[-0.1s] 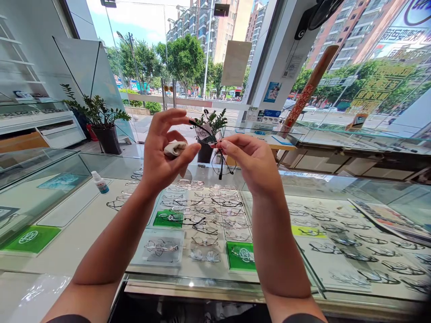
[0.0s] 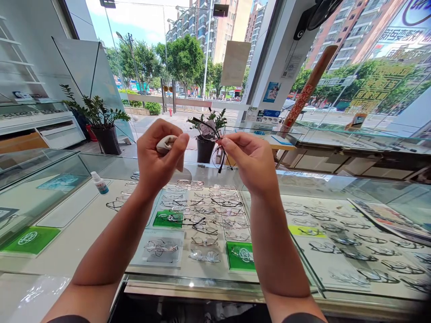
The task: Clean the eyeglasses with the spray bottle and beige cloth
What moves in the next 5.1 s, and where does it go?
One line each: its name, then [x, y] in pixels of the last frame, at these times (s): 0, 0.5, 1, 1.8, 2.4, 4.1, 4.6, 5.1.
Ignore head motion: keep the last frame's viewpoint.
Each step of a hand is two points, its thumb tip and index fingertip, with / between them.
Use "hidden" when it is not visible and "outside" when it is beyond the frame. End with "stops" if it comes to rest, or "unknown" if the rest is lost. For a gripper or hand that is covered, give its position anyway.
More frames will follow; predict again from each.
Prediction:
black thin-framed eyeglasses: [213, 144] [204, 140] [202, 141] [198, 139] [196, 144] hidden hidden hidden
pale metal eyeglasses with clear tips: hidden hidden hidden hidden hidden [193, 184] [195, 180] [197, 175]
beige cleaning cloth: [168, 145] [186, 153] [184, 152] [182, 148] [177, 146] [189, 182] [190, 177] [191, 171]
left hand: [199, 141]/[185, 140] [217, 150]/[206, 158] [214, 149]/[203, 157] [212, 146]/[198, 155] [196, 146]/[190, 153] [187, 188]/[189, 185] unknown
right hand: [219, 140]/[217, 144] [209, 145]/[207, 151] [205, 146]/[204, 152] [202, 148]/[195, 150] [199, 155]/[190, 149] [206, 167]/[210, 171] [209, 162]/[222, 173] [224, 174]/[228, 173]

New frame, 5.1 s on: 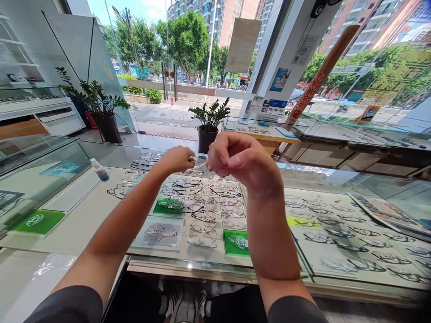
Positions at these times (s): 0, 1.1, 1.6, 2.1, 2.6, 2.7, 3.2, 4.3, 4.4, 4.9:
pale metal eyeglasses with clear tips: [197, 165] [207, 139] [209, 140] [210, 140] [211, 140] [211, 140] [209, 136] [211, 136] stops
beige cleaning cloth: [191, 161] [175, 146] [177, 148] [177, 148] [176, 148] [176, 148] [176, 145] [178, 148] stops
left hand: [192, 166]/[188, 167] [204, 144]/[195, 149] [205, 146]/[196, 151] [206, 146]/[195, 151] [208, 147]/[195, 152] [209, 146]/[196, 152] [208, 141]/[196, 147] [211, 142]/[200, 147] [211, 143]/[201, 147] [213, 148]/[201, 153]
right hand: [223, 163]/[227, 162] [221, 160]/[223, 163] [215, 163]/[217, 162] [216, 162]/[219, 162] [215, 160]/[219, 159] [215, 159]/[219, 158] [210, 149]/[215, 149] [203, 149]/[211, 149] [203, 148]/[211, 149] [207, 149]/[217, 154]

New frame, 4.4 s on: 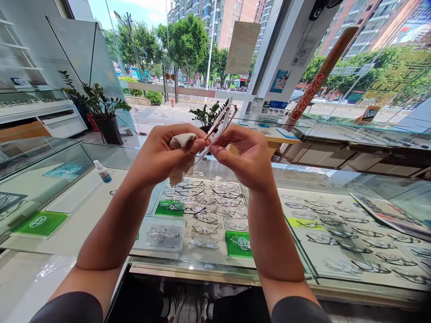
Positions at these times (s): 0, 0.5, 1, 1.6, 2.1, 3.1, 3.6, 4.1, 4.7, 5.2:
pale metal eyeglasses with clear tips: [215, 137] [216, 139] [216, 138] [201, 133] [202, 129] [201, 129] [194, 120] [214, 131] [216, 133] [221, 132]
beige cleaning cloth: [182, 149] [183, 149] [184, 149] [175, 142] [175, 138] [180, 136] [182, 138] [183, 139] [177, 150] [177, 174]
left hand: [215, 144]/[204, 148] [217, 149]/[205, 154] [215, 145]/[203, 150] [202, 139]/[194, 144] [203, 134]/[197, 139] [209, 131]/[195, 137] unknown
right hand: [207, 149]/[214, 150] [211, 150]/[221, 155] [215, 147]/[223, 151] [235, 130]/[235, 129] [242, 126]/[237, 126] [217, 138]/[214, 145] [205, 149]/[209, 150] [190, 151]/[187, 135] [203, 145]/[194, 144] [211, 150]/[207, 160]

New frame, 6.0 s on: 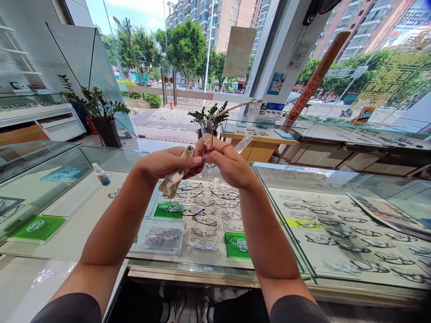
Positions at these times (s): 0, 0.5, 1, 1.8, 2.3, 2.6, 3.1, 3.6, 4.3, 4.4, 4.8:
pale metal eyeglasses with clear tips: [210, 141] [210, 141] [234, 135] [205, 167] [206, 178] [201, 174] [202, 174] [207, 172] [204, 174] [202, 174] [198, 182]
beige cleaning cloth: [174, 178] [173, 177] [163, 181] [143, 221] stops
small spray bottle: [102, 175] [102, 175] [102, 175] [102, 175] [102, 175] [98, 173] [93, 169] [168, 168] [168, 178] [168, 177] [175, 180]
left hand: [208, 162]/[192, 172] [207, 166]/[189, 173] [186, 170]/[179, 173] [125, 180]/[125, 182] [98, 170]/[84, 172] [111, 173]/[97, 171] [107, 169]/[102, 167] [177, 165]/[175, 167] [160, 159]/[174, 181] [158, 157]/[174, 183] [177, 167]/[181, 183]
right hand: [202, 157]/[200, 162] [202, 158]/[202, 162] [219, 146]/[215, 161] [195, 179]/[190, 189] [196, 187]/[194, 197] [198, 186]/[194, 195] [196, 191]/[196, 201] [204, 175]/[197, 179] [200, 180]/[195, 180] [199, 180]/[195, 180] [196, 180]/[192, 186]

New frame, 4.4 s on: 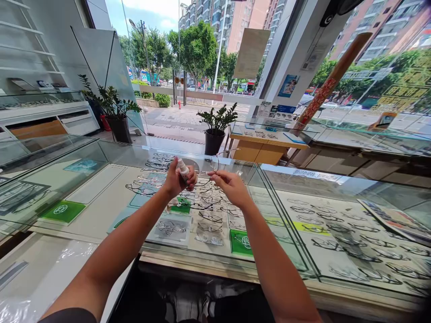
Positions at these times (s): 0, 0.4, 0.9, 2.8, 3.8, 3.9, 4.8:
beige cleaning cloth: [172, 200] [172, 200] [172, 200] [172, 200] [166, 200] [168, 196] [203, 194]
small spray bottle: [183, 170] [189, 173] [192, 175] [114, 166] [122, 169] stops
left hand: [175, 152]/[186, 178] [191, 162]/[193, 178] [194, 165]/[195, 181] [132, 157]/[127, 152] [171, 187]/[167, 187] [170, 181]/[166, 182] [201, 174]/[196, 179]
right hand: [211, 175]/[206, 176] [208, 175]/[203, 181] [208, 174]/[202, 180] [217, 168]/[210, 171] stops

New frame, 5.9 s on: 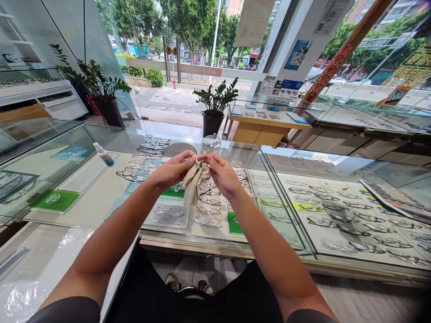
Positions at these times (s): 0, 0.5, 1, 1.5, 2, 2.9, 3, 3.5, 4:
beige cleaning cloth: [193, 179] [198, 179] [206, 179] [206, 177] [205, 174] [194, 171] [192, 170] [190, 171] [185, 167]
left hand: [198, 159]/[194, 161] [202, 161]/[206, 163] [203, 169]/[204, 175] [197, 158]/[206, 163] [209, 177]/[207, 168] [196, 153]/[190, 160] [195, 153]/[188, 158] [192, 152]/[186, 157] [185, 148]/[178, 154]
right hand: [207, 155]/[198, 160] [207, 155]/[198, 160] [209, 153]/[200, 159] [210, 155]/[201, 162] [211, 152]/[203, 162] [212, 150]/[206, 159] [212, 150]/[205, 159] [213, 153]/[203, 160] [217, 148]/[211, 157]

